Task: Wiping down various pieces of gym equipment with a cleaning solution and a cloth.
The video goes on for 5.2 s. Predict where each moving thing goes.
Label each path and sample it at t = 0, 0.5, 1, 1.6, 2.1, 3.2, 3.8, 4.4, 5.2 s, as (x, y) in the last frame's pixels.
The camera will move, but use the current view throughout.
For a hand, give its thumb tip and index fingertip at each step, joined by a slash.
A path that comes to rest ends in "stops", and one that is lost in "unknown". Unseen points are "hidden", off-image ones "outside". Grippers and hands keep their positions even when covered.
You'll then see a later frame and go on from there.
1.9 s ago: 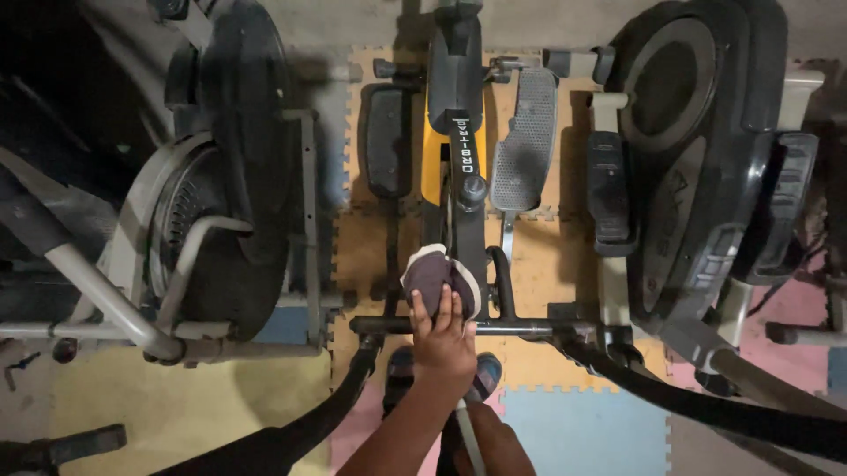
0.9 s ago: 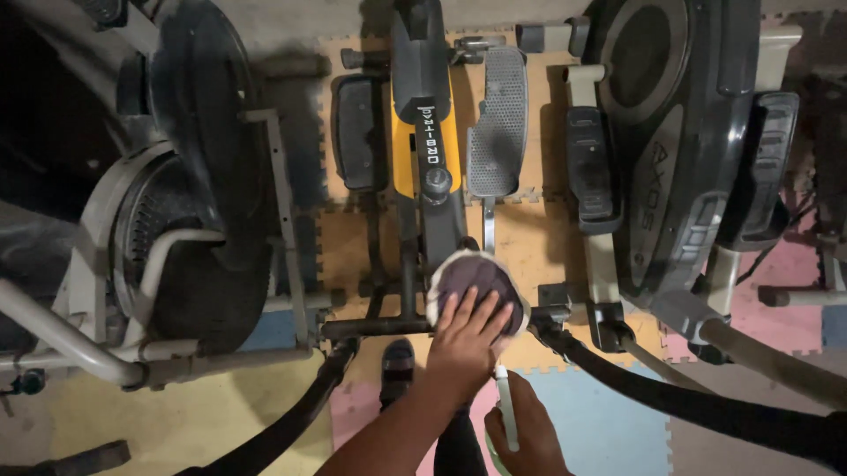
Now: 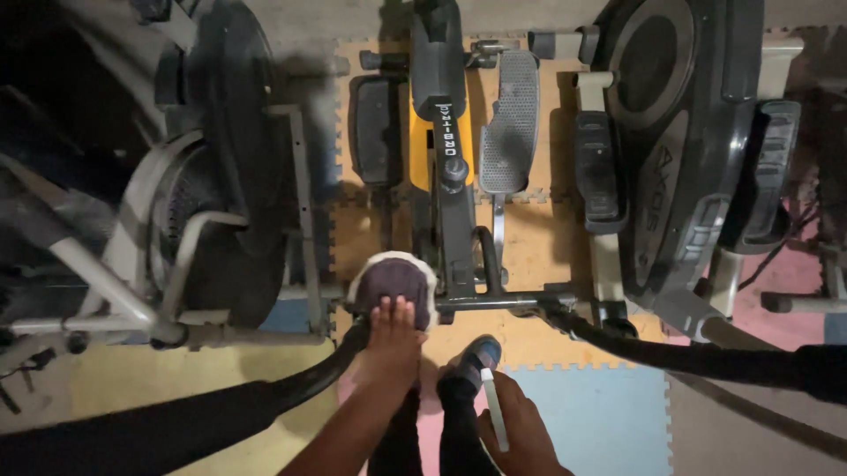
purple and white cleaning cloth: (393, 287) (435, 298) (411, 310) outside hidden hidden hidden hidden hidden
green spray bottle with a pale blue trigger head: (495, 418) (466, 444) outside outside outside hidden hidden hidden hidden
left hand: (426, 334)/(409, 304) (422, 337)/(433, 304) (381, 316)/(397, 286) unknown
right hand: (486, 424)/(483, 375) (454, 448)/(452, 407) (467, 458)/(452, 414) outside outside/(264, 430) unknown

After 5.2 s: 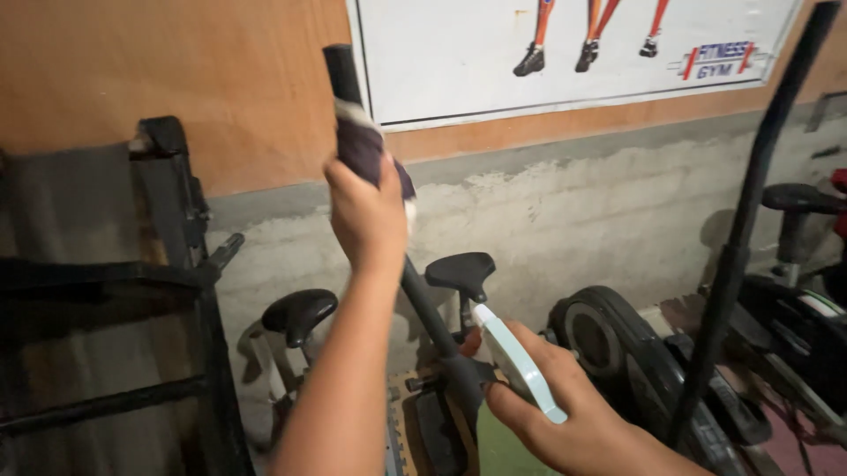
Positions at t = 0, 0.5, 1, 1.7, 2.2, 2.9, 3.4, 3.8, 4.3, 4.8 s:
purple and white cleaning cloth: (371, 159) (429, 290) (333, 212) (253, 247) (442, 311) (346, 73) (354, 115) (379, 216) (435, 309) (466, 396)
green spray bottle with a pale blue trigger head: (519, 410) (523, 419) (535, 429) (519, 425) (529, 427) (522, 418) (537, 439) (553, 456) outside outside
left hand: (389, 158)/(352, 162) (450, 295)/(415, 294) (291, 198)/(324, 177) (194, 234)/(228, 203) (453, 310)/(396, 290) (364, 106)/(310, 59) (361, 101)/(360, 103) (384, 207)/(376, 203) (438, 305)/(424, 296) (492, 399)/(447, 387)
right hand: (501, 392)/(470, 354) (503, 407)/(475, 370) (518, 417)/(481, 387) (502, 414)/(479, 393) (517, 423)/(487, 389) (503, 428)/(474, 386) (523, 449)/(491, 413) (537, 464)/(509, 426) outside/(512, 454) outside

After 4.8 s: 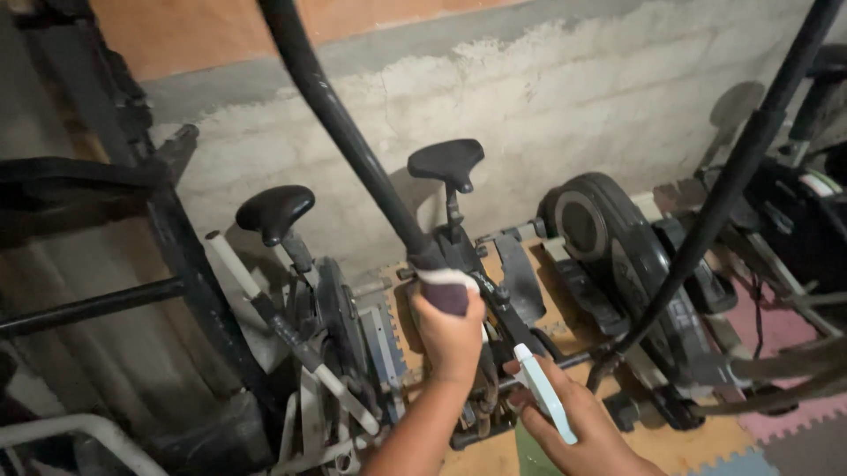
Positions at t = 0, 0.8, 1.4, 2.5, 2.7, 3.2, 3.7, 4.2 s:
purple and white cleaning cloth: (445, 290) (425, 262) (418, 249) (401, 326) (345, 297) (386, 233) (474, 354) (483, 314)
green spray bottle with a pale blue trigger head: (545, 416) (558, 429) (549, 425) (551, 424) (554, 424) (562, 425) (578, 447) (585, 460)
left hand: (472, 292)/(425, 281) (442, 249)/(389, 238) (428, 246)/(419, 222) (339, 327)/(380, 285) (325, 316)/(338, 281) (458, 277)/(430, 242) (482, 385)/(481, 368) (436, 359)/(477, 332)
right hand: (531, 414)/(511, 373) (545, 430)/(528, 382) (540, 432)/(520, 382) (540, 431)/(519, 385) (541, 432)/(518, 386) (548, 435)/(531, 383) (567, 450)/(546, 403) (573, 458)/(547, 407)

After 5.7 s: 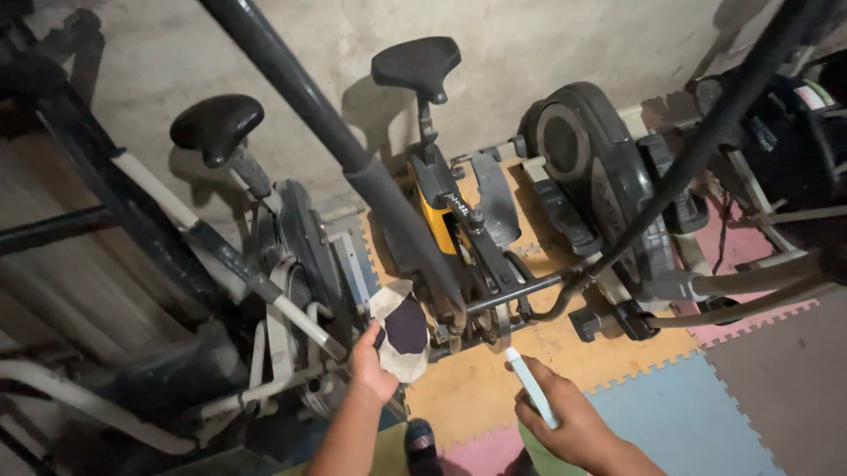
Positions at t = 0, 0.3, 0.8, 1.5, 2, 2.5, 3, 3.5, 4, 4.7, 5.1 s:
purple and white cleaning cloth: (400, 331) (389, 338) (389, 339) (389, 343) (388, 342) (416, 302) (447, 294) (451, 296) (470, 335) (461, 320) (430, 270)
green spray bottle with a pale blue trigger head: (540, 413) (537, 406) (524, 412) (517, 409) (516, 408) (520, 411) (553, 420) (570, 438) (587, 454) (565, 439) (561, 447)
left hand: (375, 323)/(394, 318) (363, 331)/(382, 326) (361, 331)/(383, 326) (362, 335)/(383, 332) (362, 335)/(382, 331) (384, 299)/(402, 273) (448, 322)/(415, 287) (475, 303)/(436, 294) (482, 344)/(464, 335) (471, 319)/(464, 319) (468, 277)/(432, 267)
right hand: (525, 409)/(511, 366) (522, 405)/(513, 371) (509, 405)/(506, 372) (501, 401)/(497, 374) (499, 401)/(496, 364) (508, 407)/(503, 363) (541, 419)/(540, 374) (555, 439)/(552, 390) (571, 454)/(569, 407) (557, 440)/(547, 392) (553, 448)/(540, 400)

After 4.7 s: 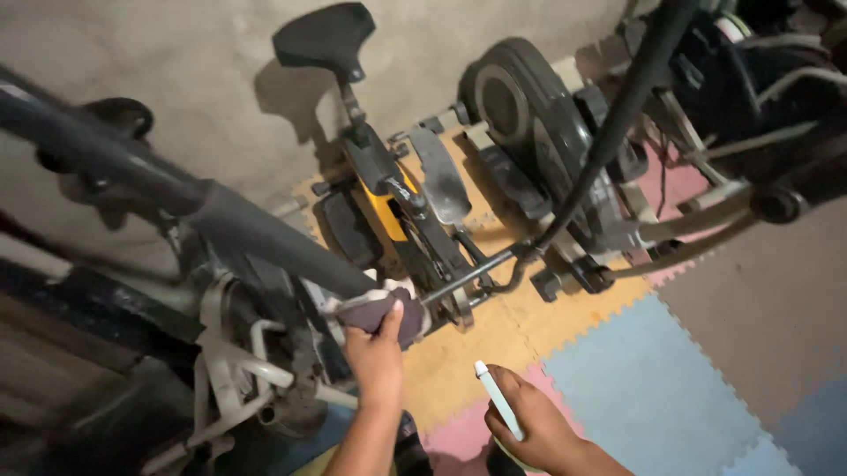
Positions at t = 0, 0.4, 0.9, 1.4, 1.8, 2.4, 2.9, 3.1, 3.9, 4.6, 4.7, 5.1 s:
purple and white cleaning cloth: (384, 312) (327, 270) (367, 298) (408, 314) (375, 346) (329, 329) (27, 156) (112, 109) (336, 273) outside hidden outside
green spray bottle with a pale blue trigger head: (503, 416) (499, 426) (515, 427) (544, 438) (524, 426) (464, 399) (420, 408) (413, 409) (399, 379) (416, 262) (410, 245) (334, 286)
left hand: (394, 310)/(388, 310) (371, 272)/(330, 265) (400, 301)/(362, 291) (417, 329)/(401, 323) (388, 360)/(378, 367) (289, 339)/(315, 312) (114, 173)/outside (144, 116)/(108, 89) (362, 286)/(329, 259) outside unknown
right hand: (495, 420)/(483, 371) (490, 429)/(475, 381) (501, 432)/(490, 382) (527, 443)/(520, 390) (511, 431)/(497, 381) (453, 403)/(439, 354) (408, 411)/(389, 347) (404, 420)/(368, 368) (395, 377)/(355, 345) (402, 243)/(388, 252) (400, 223)/(382, 232) (308, 325)/(271, 253)

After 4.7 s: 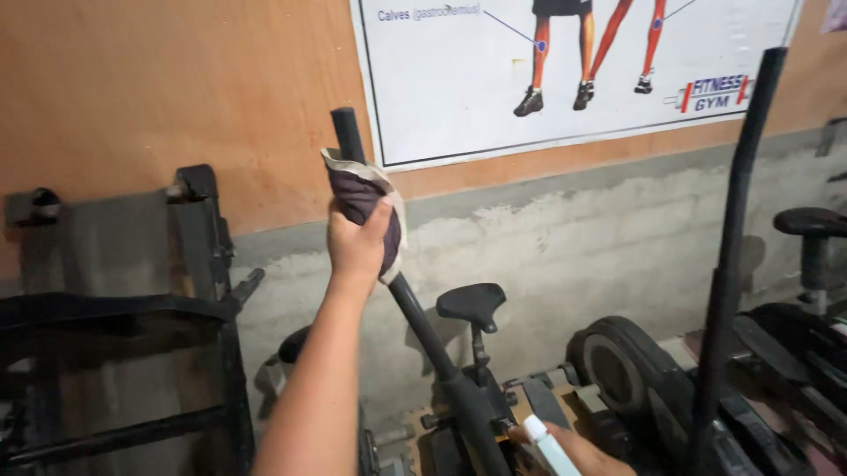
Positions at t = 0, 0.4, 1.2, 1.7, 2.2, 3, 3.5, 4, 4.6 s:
purple and white cleaning cloth: (367, 205) (397, 269) (417, 374) (358, 398) (350, 384) (350, 212) (383, 294) (433, 349) (466, 377)
green spray bottle with a pale blue trigger head: (551, 450) (539, 436) (533, 471) outside (521, 475) outside outside outside outside
left hand: (385, 205)/(367, 199) (404, 268)/(411, 267) (415, 373)/(432, 383) (348, 411)/(358, 384) (365, 395)/(389, 394) (372, 214)/(339, 214) (394, 287)/(398, 285) (451, 353)/(427, 343) (487, 381)/(453, 386)
right hand: (543, 427)/(524, 436) (523, 460)/(501, 411) outside/(498, 439) outside/(491, 453) outside/(488, 449) outside/(526, 463) outside outside outside

